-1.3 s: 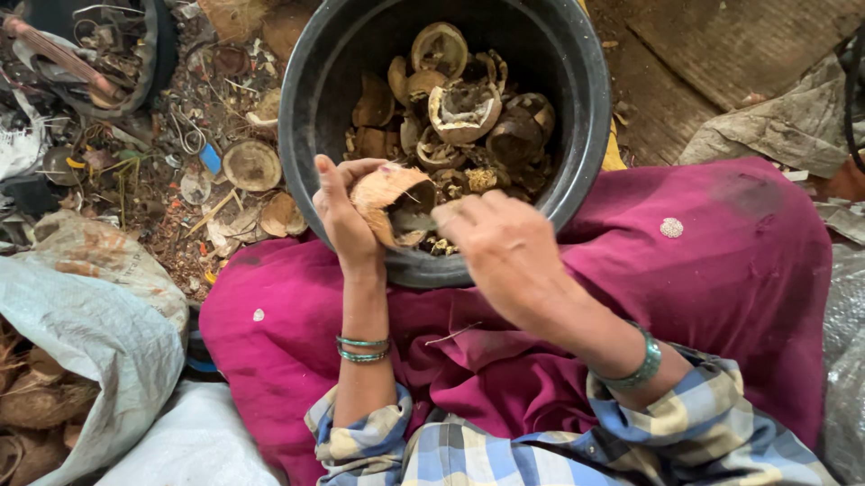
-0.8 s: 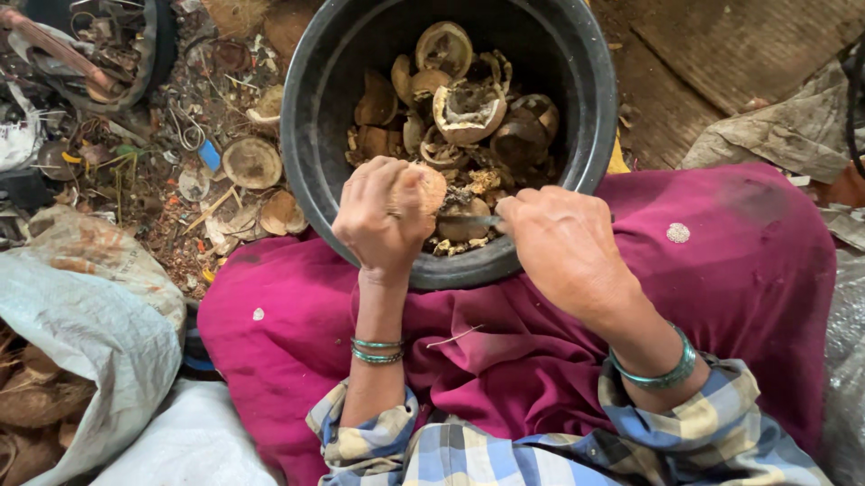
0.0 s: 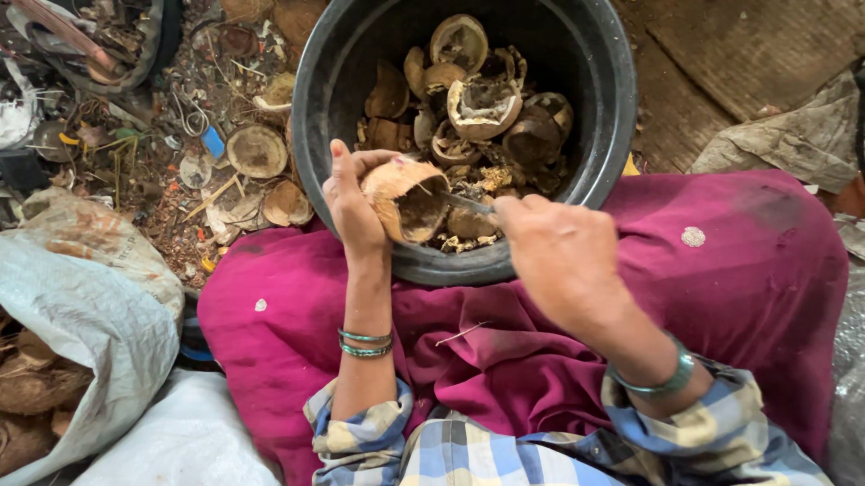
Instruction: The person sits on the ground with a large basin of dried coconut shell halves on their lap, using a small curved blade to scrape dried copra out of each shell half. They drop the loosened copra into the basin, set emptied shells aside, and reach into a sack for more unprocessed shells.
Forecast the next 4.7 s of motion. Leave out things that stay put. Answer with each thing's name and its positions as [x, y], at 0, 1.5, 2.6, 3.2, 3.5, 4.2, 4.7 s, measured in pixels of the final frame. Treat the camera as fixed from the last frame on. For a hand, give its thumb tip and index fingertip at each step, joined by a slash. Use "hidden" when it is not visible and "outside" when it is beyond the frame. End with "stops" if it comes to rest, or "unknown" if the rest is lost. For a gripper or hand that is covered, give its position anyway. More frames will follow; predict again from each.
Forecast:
broken coconut shell half: [406, 200] [408, 212] [414, 224] [404, 227] [412, 217] [415, 208] [417, 173]
small curved metal blade: [472, 205] [477, 226] [429, 243] [422, 263] [431, 251] [455, 217] [513, 185]
left hand: [331, 147]/[394, 157] [324, 146]/[402, 162] [335, 146]/[417, 181] [316, 155]/[405, 180] [321, 154]/[407, 170] [329, 152]/[408, 162] [429, 152]/[402, 137]
right hand: [503, 220]/[504, 217] [518, 239]/[506, 236] [461, 270]/[459, 262] [465, 290]/[464, 277] [467, 255]/[466, 252] [480, 236]/[476, 231] [537, 190]/[546, 186]

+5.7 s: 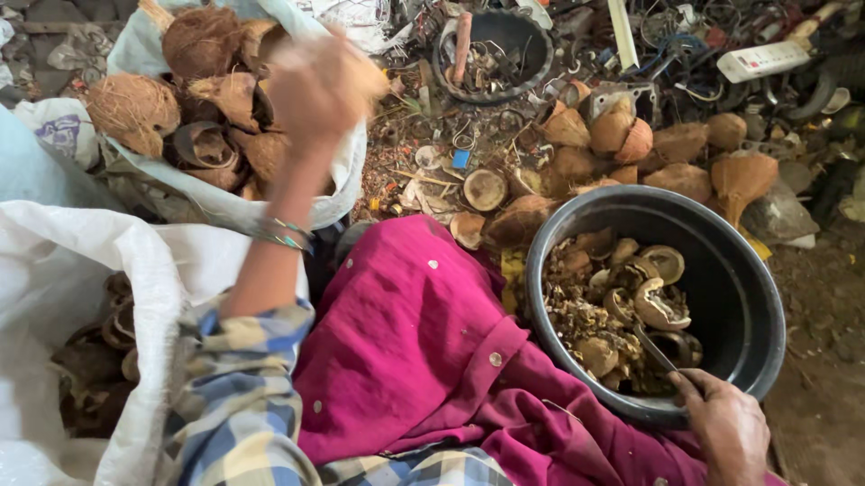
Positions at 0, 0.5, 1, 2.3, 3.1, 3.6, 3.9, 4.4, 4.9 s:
small curved metal blade: [658, 355] [653, 351] [676, 340] [668, 362] [665, 352] [659, 337] [673, 327] [692, 338] [628, 322]
coconut shell with a pointed fibre tuft: [595, 188] [595, 188] [595, 188] [595, 188] [566, 156] [530, 215] [595, 297] [683, 324] [583, 284]
right hand: [675, 374]/[682, 371] [669, 375]/[678, 371] [686, 361]/[689, 364] [678, 383]/[688, 385] [672, 375]/[683, 379] [663, 358]/[670, 357] [647, 356]/[652, 337] [662, 352]/[647, 347] [626, 356]/[620, 336]

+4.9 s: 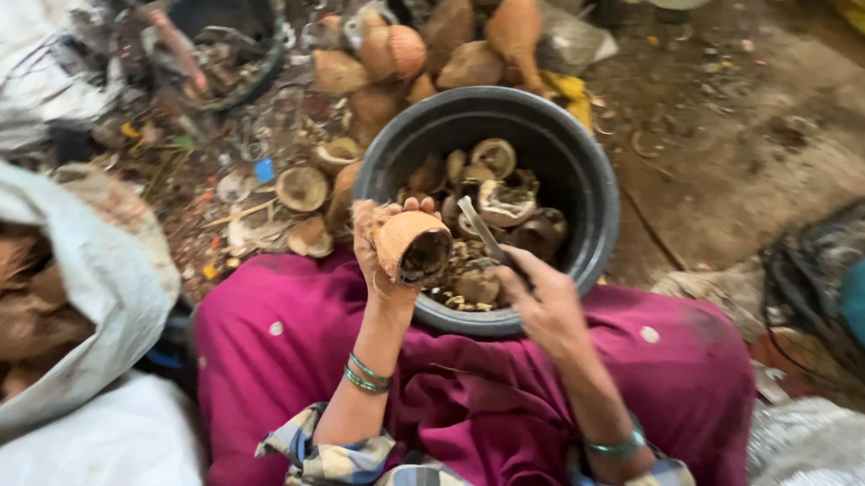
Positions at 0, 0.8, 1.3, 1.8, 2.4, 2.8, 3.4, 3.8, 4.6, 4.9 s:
small curved metal blade: [487, 238] [457, 301] [448, 282] [467, 246] [442, 290] [437, 274] [453, 269] [475, 251] [447, 287] [434, 295]
coconut shell with a pointed fibre tuft: [409, 244] [422, 261] [424, 243] [416, 216] [423, 245] [426, 239] [418, 230] [419, 226] [408, 241] [405, 246]
left hand: [363, 208]/[392, 213] [390, 201]/[417, 230] [374, 205]/[396, 221] [352, 186]/[381, 198] [381, 199]/[415, 211] [383, 211]/[408, 211] [370, 202]/[389, 210] [362, 194]/[399, 198] [362, 204]/[387, 213] [355, 205]/[388, 216]
right hand: [501, 270]/[489, 253] [485, 320]/[467, 300] [478, 297]/[465, 283] [484, 266]/[487, 264] [477, 310]/[458, 284] [468, 298]/[457, 277] [460, 277]/[449, 291] [498, 276]/[492, 255] [483, 308]/[478, 287] [465, 319]/[450, 296]

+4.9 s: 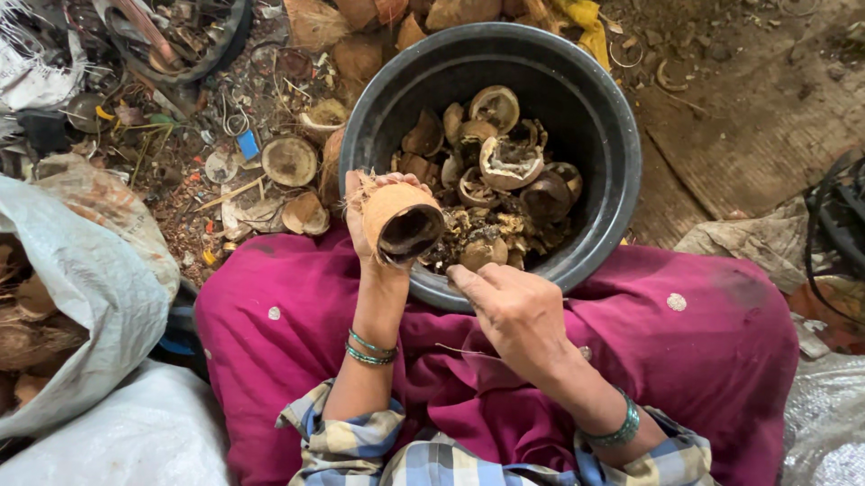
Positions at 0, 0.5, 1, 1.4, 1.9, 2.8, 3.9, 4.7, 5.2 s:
small curved metal blade: [438, 270] [426, 257] [445, 243] [473, 236] [505, 211] [491, 211] [460, 275] [439, 239] [452, 269]
coconut shell with a pointed fibre tuft: [401, 221] [417, 219] [409, 207] [426, 213] [408, 206] [401, 203] [420, 225] [414, 206] [413, 218]
left hand: [349, 175]/[383, 186] [364, 179]/[397, 188] [332, 187]/[383, 181] [381, 194]/[368, 174] [335, 168]/[387, 167] [351, 158]/[403, 157] [396, 164]/[430, 182] [375, 164]/[417, 166] [381, 164]/[417, 179]
right hand: [473, 293]/[455, 270] [462, 283]/[455, 261] [460, 256]/[455, 259] [486, 244]/[481, 238] [524, 239]/[528, 216] [514, 236]/[512, 217] [508, 288]/[485, 267] [477, 260]/[469, 256] [495, 286]/[477, 265]

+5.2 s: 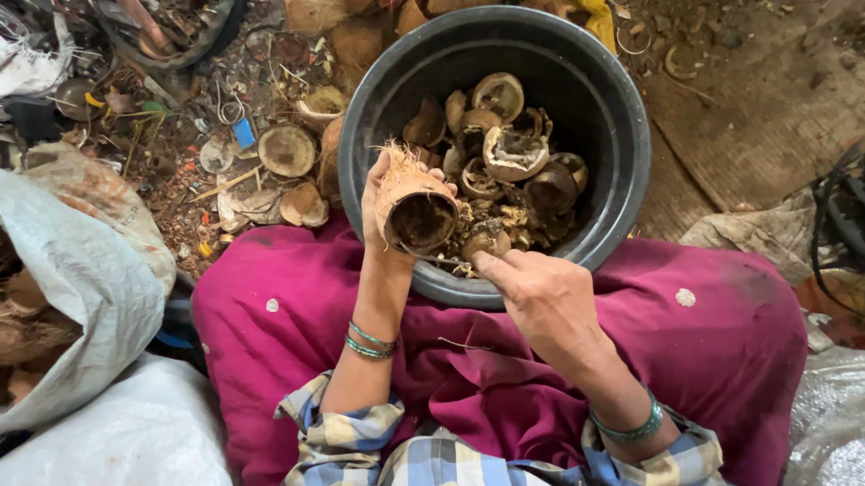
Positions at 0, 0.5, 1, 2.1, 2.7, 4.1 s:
small curved metal blade: [454, 262] [455, 270] [426, 246] [425, 253] [431, 251] [460, 238]
left hand: [381, 154]/[418, 169] [398, 156]/[431, 180] [387, 156]/[422, 167] [386, 155]/[421, 169] [372, 157]/[409, 172] [396, 158]/[404, 151]
right hand: [498, 279]/[479, 258] [498, 283]/[478, 258] [459, 265]/[455, 248] [470, 281]/[454, 254] [474, 276]/[466, 256] [483, 262]/[470, 254]

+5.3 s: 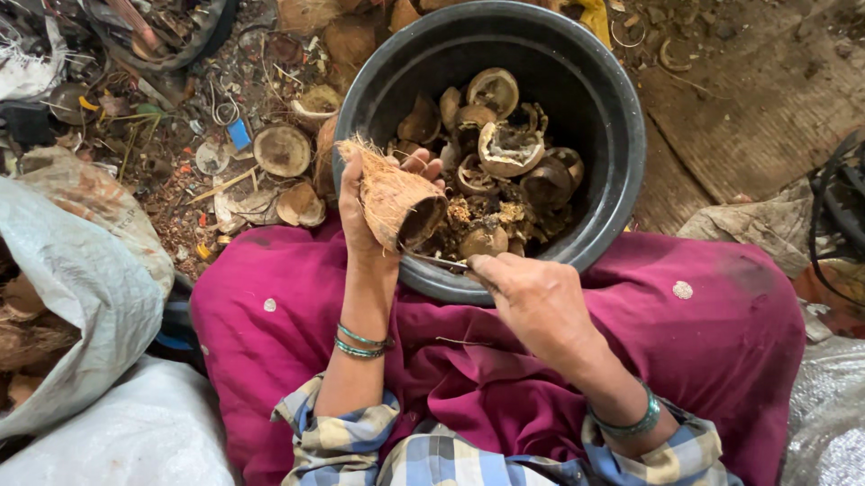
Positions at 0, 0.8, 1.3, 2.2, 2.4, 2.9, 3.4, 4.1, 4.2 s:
small curved metal blade: [441, 262] [482, 241] [455, 267] [472, 255] [449, 270] [458, 272] [465, 241] [493, 228] [500, 234]
coconut shell with a pointed fibre tuft: [399, 205] [431, 196] [412, 219] [404, 211] [406, 216] [423, 217] [418, 202] [420, 200] [434, 195]
left hand: [349, 155]/[393, 163] [393, 159]/[420, 153] [374, 161]/[401, 172] [361, 154]/[394, 169] [365, 157]/[397, 172] [387, 156]/[417, 170] [370, 160]/[398, 163] [368, 163]/[397, 159] [405, 183]/[419, 170]
right hand: [490, 281]/[474, 263] [502, 259]/[486, 247] [490, 285]/[476, 280] [508, 271]/[511, 264] [491, 286]/[493, 278] [498, 283]/[494, 282] [490, 258]/[485, 253] [529, 251]/[527, 235] [532, 251]/[530, 237]

